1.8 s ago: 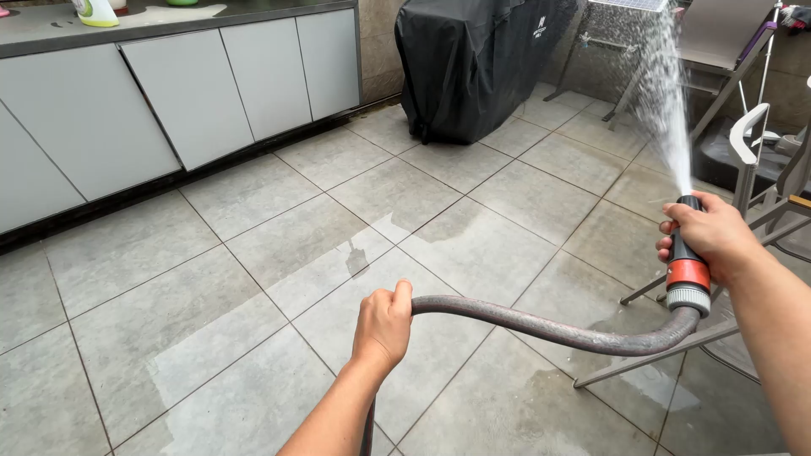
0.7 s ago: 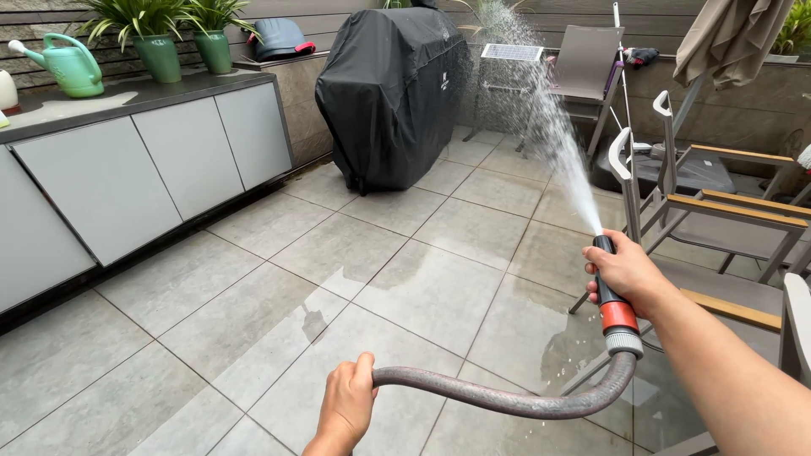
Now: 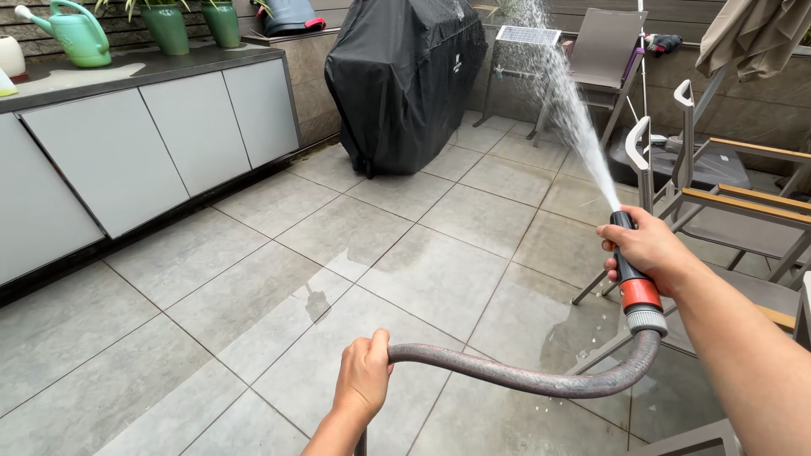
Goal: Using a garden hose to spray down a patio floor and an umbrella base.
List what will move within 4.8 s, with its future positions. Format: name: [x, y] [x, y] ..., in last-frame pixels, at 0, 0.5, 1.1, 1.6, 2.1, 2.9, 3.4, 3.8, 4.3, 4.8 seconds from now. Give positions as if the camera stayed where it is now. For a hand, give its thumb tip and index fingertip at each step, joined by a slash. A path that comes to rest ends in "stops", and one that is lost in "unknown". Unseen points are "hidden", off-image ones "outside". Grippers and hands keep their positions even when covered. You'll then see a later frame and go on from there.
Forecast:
grey garden hose with spray nozzle: [539, 383] [516, 319] [430, 377] outside outside outside outside outside outside outside
left hand: [381, 334]/[380, 376] [349, 324]/[363, 369] [263, 368]/[276, 419] [150, 451]/outside outside outside outside outside outside outside
right hand: [598, 232]/[603, 220] [542, 152]/[545, 145] [440, 279]/[441, 280] [380, 323]/[386, 322] [247, 362]/[253, 357] [146, 433]/[155, 422] outside/[71, 454] outside outside outside

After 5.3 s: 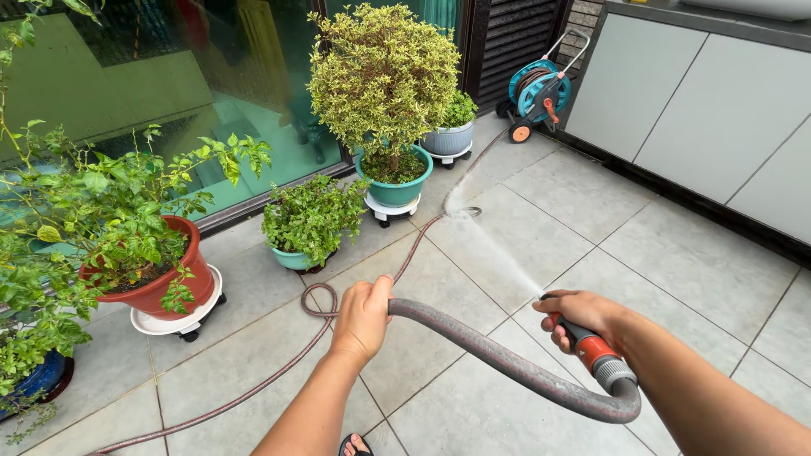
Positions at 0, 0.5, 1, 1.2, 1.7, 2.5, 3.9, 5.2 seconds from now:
grey garden hose with spray nozzle: [513, 366] [498, 383] [439, 364] [407, 354] [329, 329] [314, 203] [224, 96] [246, 116]
left hand: [386, 276]/[385, 318] [363, 287]/[366, 325] [309, 279]/[317, 316] [282, 267]/[289, 307] [203, 259]/[215, 294] [193, 195]/[209, 223] [121, 109]/[144, 132] [158, 135]/[173, 146]
right hand: [537, 307]/[541, 311] [529, 332]/[533, 336] [458, 334]/[463, 340] [438, 307]/[445, 312] [378, 308]/[386, 314] [330, 229]/[342, 233] [287, 147]/[290, 156] [284, 158]/[288, 157]

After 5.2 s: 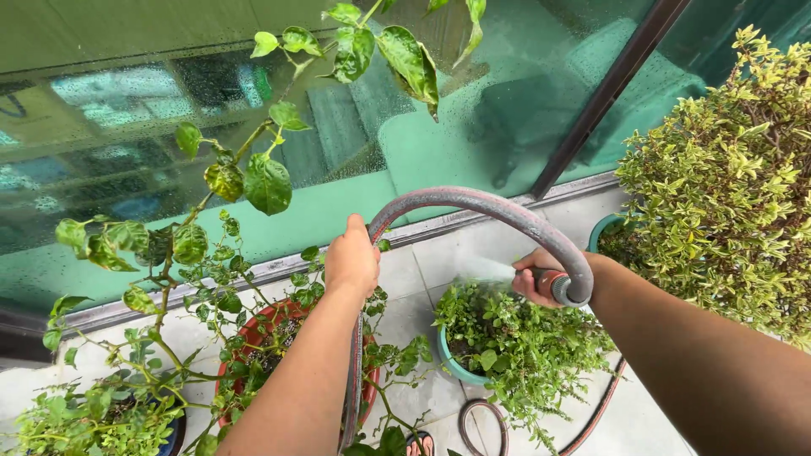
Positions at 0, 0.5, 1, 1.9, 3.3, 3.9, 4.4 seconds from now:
grey garden hose with spray nozzle: [494, 206] [477, 212] [505, 230] outside outside outside outside
left hand: [352, 220]/[373, 253] [331, 227]/[356, 264] [368, 230]/[385, 269] [566, 354]/[563, 410] [771, 455]/outside outside outside
right hand: [509, 269]/[521, 276] [549, 237]/[545, 250] [559, 256]/[556, 267] outside outside outside outside

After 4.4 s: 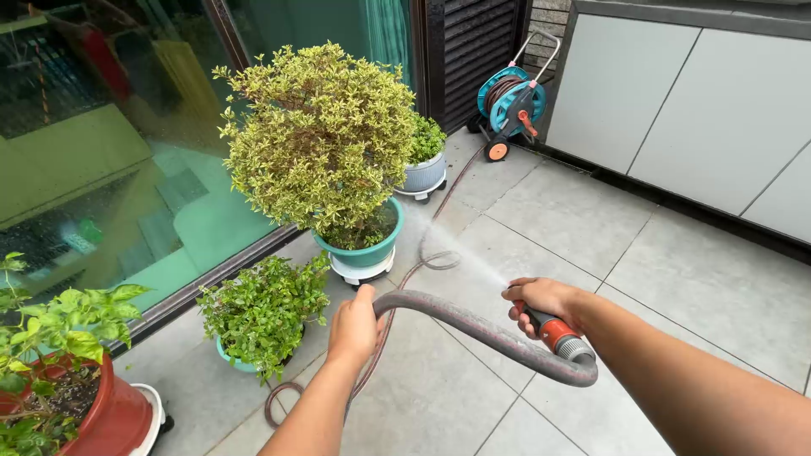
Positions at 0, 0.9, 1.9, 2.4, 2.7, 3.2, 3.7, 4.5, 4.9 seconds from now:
grey garden hose with spray nozzle: [492, 336] [488, 331] [482, 338] [488, 338] [491, 334] [510, 351] outside outside outside
left hand: [367, 288]/[377, 327] [358, 284]/[370, 328] [347, 290]/[362, 333] [356, 293]/[371, 333] [358, 291]/[371, 332] [379, 306]/[388, 347] [397, 354]/[396, 400] [403, 410]/outside [473, 436]/outside
right hand: [506, 297]/[501, 293] [532, 282]/[529, 283] [538, 281]/[537, 287] [544, 283]/[539, 286] [557, 282]/[560, 294] [548, 319]/[553, 329] [565, 417]/[571, 431] outside outside

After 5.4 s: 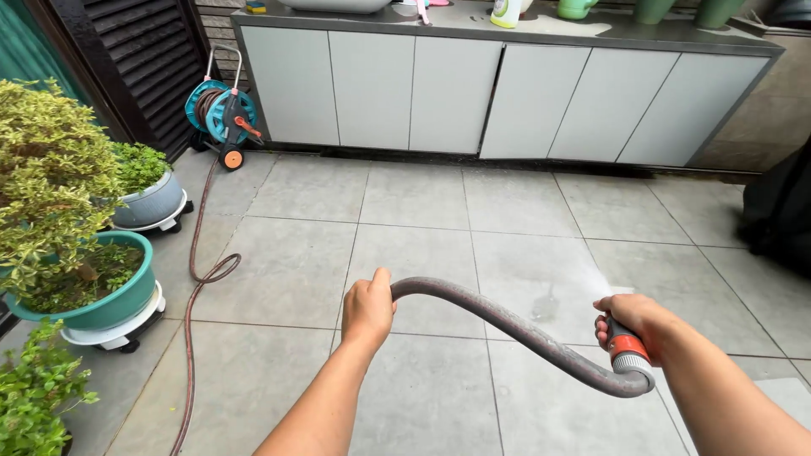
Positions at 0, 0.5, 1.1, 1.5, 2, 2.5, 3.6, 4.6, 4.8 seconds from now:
grey garden hose with spray nozzle: [526, 334] [638, 324] [647, 244] [653, 205] [628, 202] [624, 165] [611, 117] [662, 115] [667, 112]
left hand: [383, 273]/[386, 313] [489, 223]/[491, 262] [520, 171]/[523, 201] [545, 139]/[546, 166] [543, 139]/[542, 163] [553, 107]/[549, 127] [562, 75]/[556, 91] [597, 90]/[591, 102] [603, 85]/[598, 98]
right hand: [598, 307]/[601, 316] [780, 217]/[800, 197] [775, 157]/[797, 141] [763, 132]/[783, 119] [676, 216]/[679, 221] [683, 192]/[682, 196] [712, 97]/[735, 99] [763, 79]/[786, 80] [774, 80]/[789, 83]

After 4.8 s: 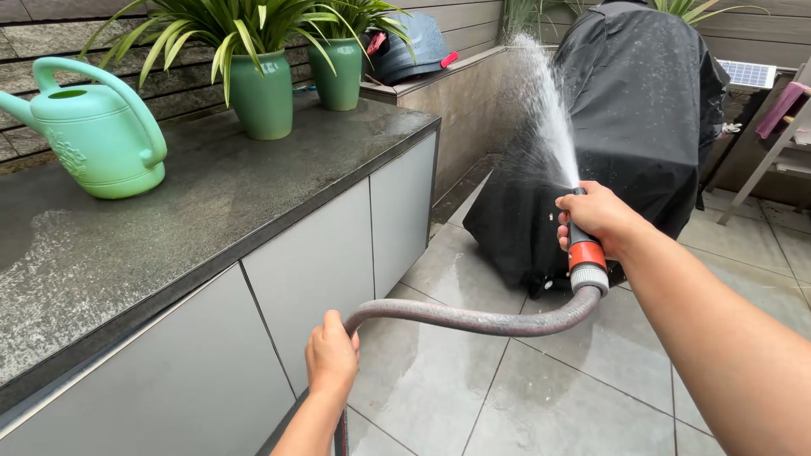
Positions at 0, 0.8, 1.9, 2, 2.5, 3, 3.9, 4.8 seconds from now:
grey garden hose with spray nozzle: [482, 323] [494, 304] [488, 303] [488, 303] [487, 313] [585, 433] outside outside
left hand: [332, 317]/[348, 354] [342, 304]/[355, 336] [334, 309]/[353, 342] [335, 309]/[351, 344] [336, 311]/[351, 347] [448, 361]/[441, 401] outside outside
right hand: [558, 208]/[562, 198] [558, 198]/[564, 185] [557, 198]/[560, 190] [556, 196]/[560, 189] [547, 221]/[550, 220] [683, 417]/[689, 430] outside outside

